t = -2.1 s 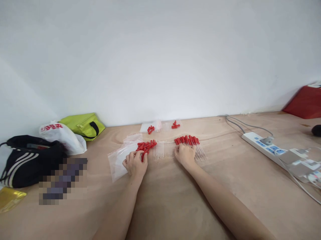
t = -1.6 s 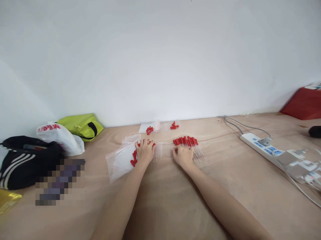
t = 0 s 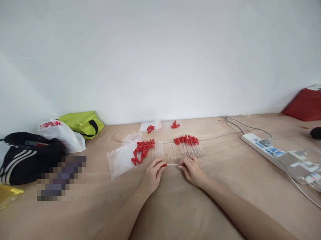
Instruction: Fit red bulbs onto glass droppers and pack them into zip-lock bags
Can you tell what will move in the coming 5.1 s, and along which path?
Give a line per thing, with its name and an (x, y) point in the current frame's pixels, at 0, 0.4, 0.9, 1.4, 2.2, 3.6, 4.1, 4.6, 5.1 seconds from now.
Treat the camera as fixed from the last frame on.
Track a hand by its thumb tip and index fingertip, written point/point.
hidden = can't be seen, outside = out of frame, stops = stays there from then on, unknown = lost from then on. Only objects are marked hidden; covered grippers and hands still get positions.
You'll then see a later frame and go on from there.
red rubber bulb: (164, 165) (165, 169) (165, 171) (166, 174) (168, 154) hidden hidden hidden hidden
glass dropper tube: (175, 165) (175, 167) (175, 169) (174, 172) (176, 159) hidden hidden hidden hidden
red rubber bulb: hidden hidden hidden hidden hidden (143, 154) (142, 155) (162, 169) (165, 167)
glass dropper tube: hidden hidden hidden hidden hidden (175, 150) (187, 159) (177, 162) (175, 166)
left hand: (162, 167)/(167, 164) (165, 169)/(169, 168) (167, 171)/(169, 173) (168, 174)/(169, 177) (162, 164)/(159, 158) (145, 151)/(143, 150) (145, 153)/(142, 152) (161, 170)/(161, 167) (165, 167)/(166, 169)
right hand: (181, 165)/(181, 168) (180, 166)/(178, 170) (180, 167)/(178, 171) (177, 169)/(178, 175) (179, 161)/(179, 164) (177, 153)/(179, 155) (187, 159)/(186, 160) (183, 164)/(180, 165) (180, 166)/(178, 169)

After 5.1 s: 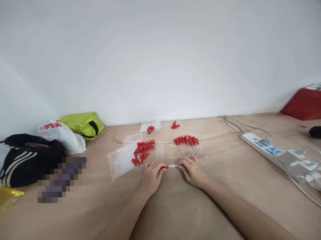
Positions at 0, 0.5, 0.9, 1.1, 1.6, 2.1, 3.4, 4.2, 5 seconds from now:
red rubber bulb: (165, 167) (167, 172) (166, 172) (164, 173) (165, 175) (164, 178) hidden hidden hidden
glass dropper tube: (176, 166) (175, 170) (175, 170) (174, 170) (175, 173) (174, 175) hidden hidden hidden
red rubber bulb: hidden hidden hidden hidden hidden hidden hidden (145, 156) (165, 167)
glass dropper tube: hidden hidden hidden hidden hidden hidden hidden (170, 151) (178, 162)
left hand: (166, 168)/(167, 169) (168, 171)/(170, 173) (167, 171)/(168, 174) (167, 172)/(168, 174) (168, 174)/(168, 177) (169, 176)/(168, 179) (163, 170)/(164, 167) (146, 157)/(145, 154) (162, 168)/(166, 164)
right hand: (181, 166)/(178, 169) (180, 167)/(177, 171) (180, 168)/(177, 171) (180, 168)/(177, 171) (180, 170)/(180, 175) (177, 172)/(179, 179) (186, 147)/(187, 152) (172, 150)/(175, 153) (183, 165)/(178, 164)

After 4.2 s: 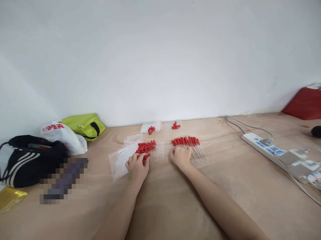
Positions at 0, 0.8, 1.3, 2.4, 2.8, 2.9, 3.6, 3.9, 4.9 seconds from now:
red rubber bulb: (146, 156) (166, 167) (168, 167) (168, 175) (169, 175) (168, 173) (190, 139) hidden hidden
glass dropper tube: (171, 151) (179, 162) (176, 167) (175, 174) (174, 173) (174, 173) (191, 146) hidden hidden
left hand: (147, 158)/(146, 155) (163, 168)/(167, 164) (167, 169)/(171, 167) (171, 175)/(171, 178) (171, 174)/(171, 177) (170, 172)/(171, 175) (170, 174)/(172, 176) (170, 174)/(172, 175) (147, 157)/(147, 157)
right hand: (173, 151)/(176, 153) (184, 166)/(179, 164) (182, 169)/(174, 166) (180, 173)/(176, 175) (177, 173)/(174, 176) (176, 173)/(174, 175) (188, 147)/(187, 145) (185, 147)/(185, 148) (176, 154)/(177, 156)

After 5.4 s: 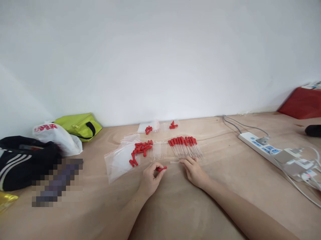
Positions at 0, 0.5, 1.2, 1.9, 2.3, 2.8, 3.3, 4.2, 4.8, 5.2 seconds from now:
red rubber bulb: (161, 169) (162, 169) (166, 173) (164, 176) (168, 159) (191, 142) hidden hidden hidden hidden
glass dropper tube: (177, 162) (174, 166) (173, 170) (173, 174) (177, 162) hidden hidden hidden hidden hidden
red rubber bulb: hidden hidden hidden hidden (132, 163) (132, 163) (132, 163) (131, 161) (164, 169) (166, 169)
glass dropper tube: hidden hidden hidden hidden hidden hidden hidden (166, 146) (178, 163) (175, 167)
left hand: (163, 169)/(162, 170) (165, 170)/(164, 168) (167, 173)/(170, 175) (169, 175)/(170, 178) (163, 170)/(165, 162) (165, 171)/(166, 170) (156, 165)/(157, 166) (132, 160)/(132, 157) (166, 170)/(165, 170) (168, 170)/(169, 168)
right hand: (185, 165)/(178, 163) (180, 168)/(176, 169) (180, 168)/(174, 169) (176, 172)/(174, 176) (177, 166)/(177, 167) (189, 145)/(190, 146) (170, 150)/(171, 153) (168, 150)/(169, 152) (183, 166)/(179, 166) (180, 168)/(177, 170)

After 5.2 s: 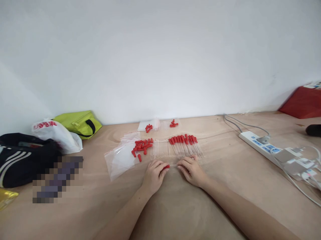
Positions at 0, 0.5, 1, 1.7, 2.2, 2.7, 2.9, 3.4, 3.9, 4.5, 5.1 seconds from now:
red rubber bulb: (167, 167) (168, 171) (168, 171) (167, 174) (167, 172) (192, 134) (192, 139) hidden hidden hidden hidden
glass dropper tube: (176, 165) (175, 169) (175, 169) (174, 173) (172, 172) (196, 142) hidden hidden hidden hidden hidden
red rubber bulb: (139, 157) (139, 157) (139, 157) (139, 157) (139, 157) (139, 157) (139, 157) (139, 157) (139, 156) (161, 165) (165, 168)
left hand: (168, 168)/(169, 166) (169, 171)/(171, 173) (169, 171)/(170, 174) (170, 174)/(170, 177) (168, 172)/(170, 173) (166, 172)/(169, 169) (166, 172)/(169, 171) (158, 163)/(158, 164) (140, 156)/(138, 153) (162, 166)/(160, 168) (166, 169)/(169, 168)
right hand: (180, 166)/(177, 168) (180, 166)/(174, 168) (179, 168)/(176, 171) (176, 171)/(175, 176) (175, 172)/(176, 173) (194, 142)/(193, 142) (192, 142)/(192, 143) (171, 147)/(172, 149) (171, 147)/(172, 148) (186, 165)/(178, 162) (181, 167)/(176, 168)

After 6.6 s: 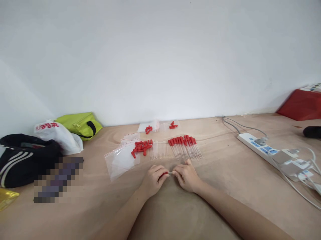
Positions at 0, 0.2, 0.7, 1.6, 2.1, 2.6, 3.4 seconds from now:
glass dropper tube: hidden hidden hidden hidden hidden (170, 150) (175, 163)
left hand: (168, 173)/(169, 175) (167, 173)/(168, 174) (166, 172)/(168, 174) (159, 166)/(160, 164) (143, 157)/(141, 152) (139, 157)/(140, 154) (138, 157)/(137, 152)
right hand: (174, 171)/(175, 176) (173, 171)/(174, 174) (174, 172)/(176, 173) (180, 145)/(182, 148) (169, 149)/(171, 151) (173, 152)/(174, 154) (185, 166)/(177, 163)

